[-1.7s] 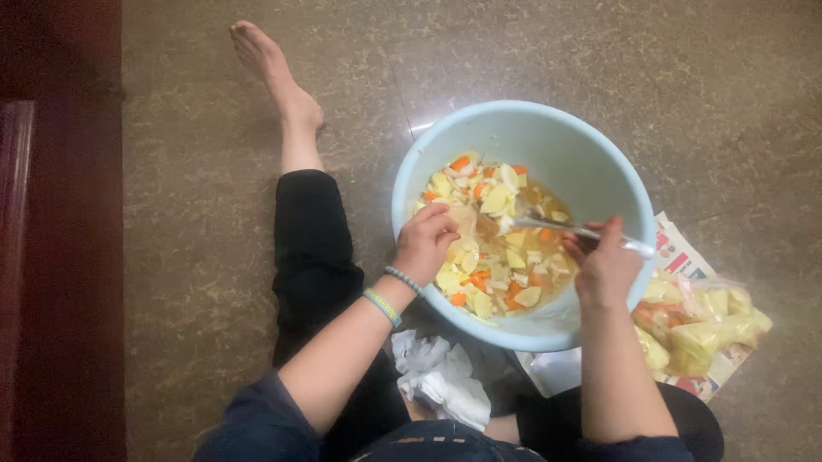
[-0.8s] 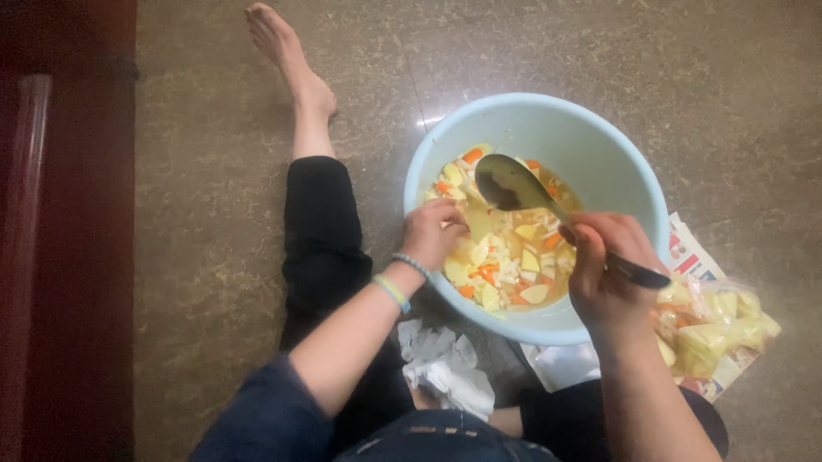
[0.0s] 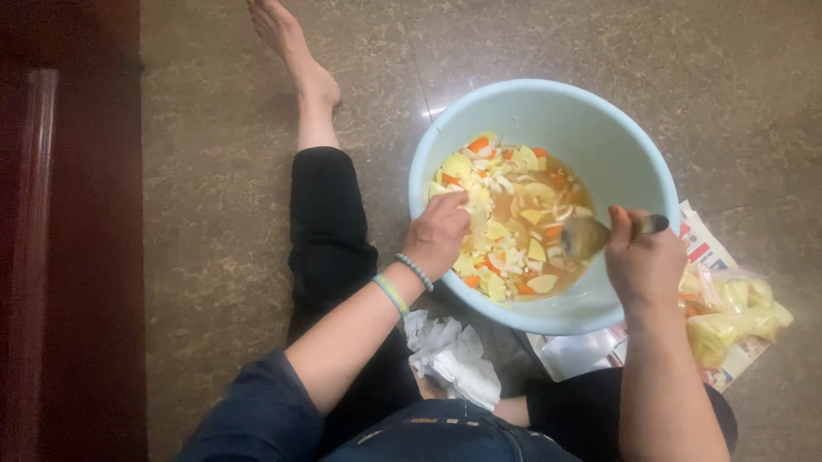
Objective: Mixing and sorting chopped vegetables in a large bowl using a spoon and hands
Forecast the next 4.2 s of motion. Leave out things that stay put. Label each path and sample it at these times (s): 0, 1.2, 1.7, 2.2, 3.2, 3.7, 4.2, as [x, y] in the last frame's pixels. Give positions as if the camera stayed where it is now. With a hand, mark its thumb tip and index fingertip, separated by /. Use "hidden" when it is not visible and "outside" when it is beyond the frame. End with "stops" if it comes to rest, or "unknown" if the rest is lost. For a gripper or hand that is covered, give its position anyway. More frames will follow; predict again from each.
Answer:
large metal spoon: [604, 235] [569, 213] [573, 228] [520, 261] [511, 297] stops
right hand: [620, 210]/[620, 226] [609, 233]/[596, 230] [574, 242]/[574, 240] [500, 325]/[502, 267] [499, 251]/[475, 232] [482, 233]/[471, 234] [505, 249]/[478, 242]

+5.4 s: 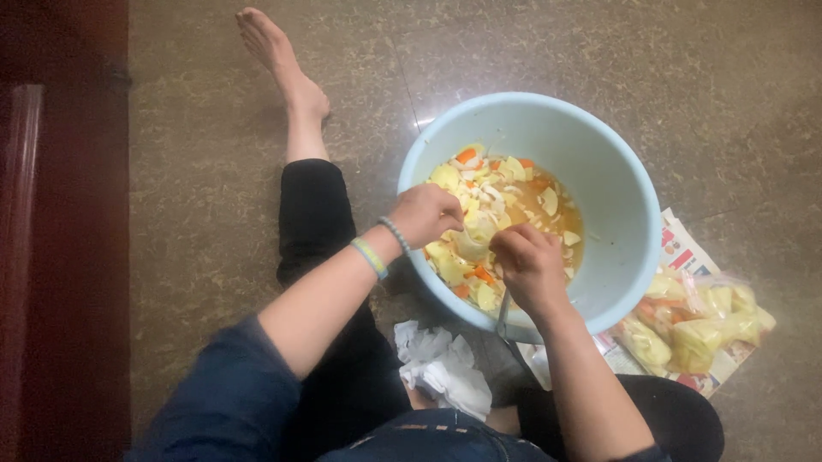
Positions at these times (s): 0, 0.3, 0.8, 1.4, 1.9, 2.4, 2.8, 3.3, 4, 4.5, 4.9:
small clear zip bag: [475, 236] [461, 249] [456, 245] [461, 245] [462, 243] [461, 244] [465, 243] [465, 246] [460, 247] [467, 250] [479, 244]
left hand: [462, 227]/[460, 223] [444, 234]/[441, 232] [454, 236]/[453, 235] [456, 232]/[452, 232] [457, 234]/[454, 227] [459, 234]/[456, 236] [463, 229]/[456, 229] [466, 230]/[458, 229] [461, 231]/[460, 230] [469, 231]/[466, 237] [479, 216]/[480, 226]
right hand: [498, 243]/[491, 248] [482, 251]/[478, 256] [481, 257]/[459, 241] [486, 258]/[476, 244] [478, 247]/[476, 249] [472, 253]/[474, 249] [484, 247]/[483, 232] [481, 245]/[477, 229] [471, 238]/[474, 221] [482, 237]/[488, 209] [482, 237]/[492, 209]

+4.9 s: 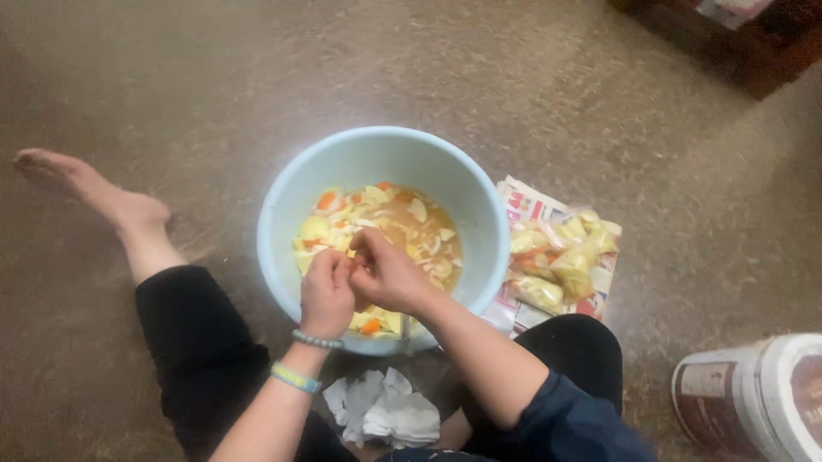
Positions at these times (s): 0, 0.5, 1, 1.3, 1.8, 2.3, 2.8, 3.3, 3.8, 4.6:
small clear zip bag: [357, 285] [356, 273] [376, 272] [377, 270] [375, 284] [377, 281] [536, 232] [547, 268] stops
crumpled white tissue: [383, 408] [383, 408] [383, 408] [383, 408] [383, 408] [383, 408] [383, 408] [411, 415] [409, 418] [389, 416]
left hand: [345, 260]/[352, 268] [329, 250]/[332, 259] [355, 256]/[348, 254] [353, 255]/[341, 261] [383, 264]/[374, 273] [356, 252]/[353, 266] [348, 341]/[347, 347] [391, 449]/[399, 417] [390, 444]/[395, 424] [357, 436]/[374, 395]
right hand: [356, 278]/[353, 250] [384, 267]/[379, 253] [386, 257]/[391, 241] [399, 260]/[406, 243] [382, 280]/[382, 266] [406, 280]/[408, 265] [570, 227]/[586, 212] [479, 384]/[471, 375] [428, 431]/[415, 386] [519, 310]/[517, 315]

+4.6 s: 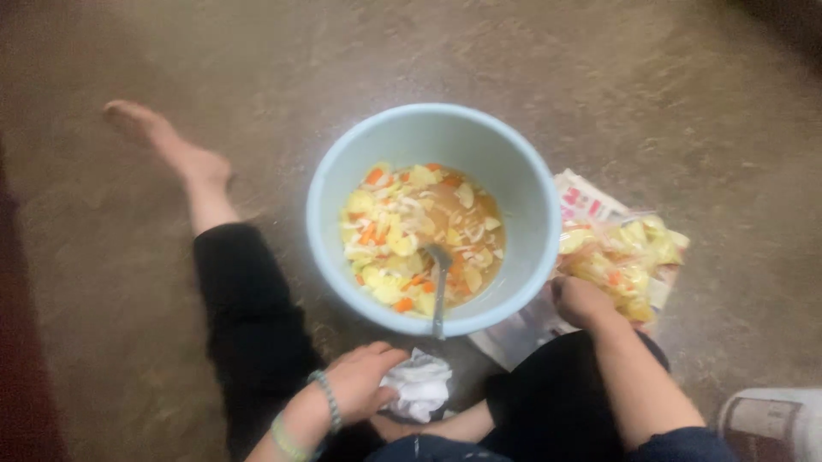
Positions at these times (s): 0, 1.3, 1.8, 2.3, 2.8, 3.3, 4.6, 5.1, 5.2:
large metal spoon: [442, 286] [442, 286] [442, 286] [442, 286] [442, 286] [463, 204] [438, 182] [375, 205] [360, 209]
small clear zip bag: hidden [451, 283] [450, 299] [426, 253] [414, 239] [352, 222] [378, 238] [384, 232] [379, 238]
left hand: [384, 395]/[404, 360] [444, 276]/[446, 275] [446, 289]/[451, 299] [414, 269]/[398, 289] [405, 250]/[393, 254] [355, 235]/[346, 232] [365, 247]/[367, 245] [367, 241]/[363, 237] [367, 243]/[362, 239]
right hand: [560, 298]/[557, 304] [460, 287]/[454, 275] [453, 289]/[447, 277] [449, 264]/[440, 245] [433, 236]/[431, 217] [475, 190]/[478, 211] [480, 140]/[465, 163] [404, 194]/[397, 200] [386, 199]/[384, 208]

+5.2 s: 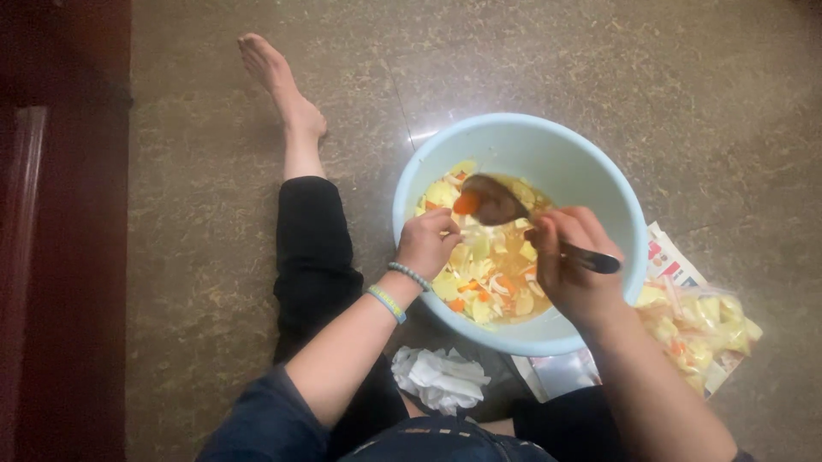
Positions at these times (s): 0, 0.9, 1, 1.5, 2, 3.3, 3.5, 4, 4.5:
large metal spoon: [529, 221] [536, 228] [520, 227] [583, 209] [570, 228] [589, 272] [547, 270] [603, 237] [584, 234]
left hand: [460, 240]/[457, 234] [457, 250]/[452, 244] [455, 248]/[451, 244] [466, 242]/[461, 238] [475, 243]/[471, 243] [470, 252]/[463, 245] [468, 253]/[461, 250] stops
right hand: [542, 216]/[532, 222] [554, 207]/[538, 224] [568, 217]/[548, 223] [650, 192]/[617, 204] [588, 218]/[567, 228] [610, 245]/[610, 271] [590, 252]/[572, 268] [672, 228]/[648, 237] [628, 222]/[610, 226]

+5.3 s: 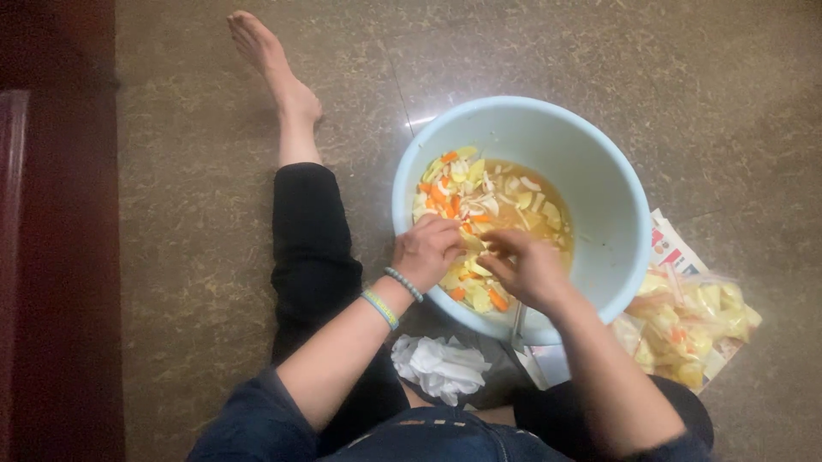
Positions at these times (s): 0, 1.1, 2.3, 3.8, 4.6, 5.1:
small clear zip bag: [471, 245] [471, 245] [476, 255] stops
right hand: [482, 265]/[484, 241] [495, 246]/[474, 242] [507, 257]/[499, 261] [504, 261]/[479, 254] [489, 272]/[483, 263] [487, 266]/[487, 271]

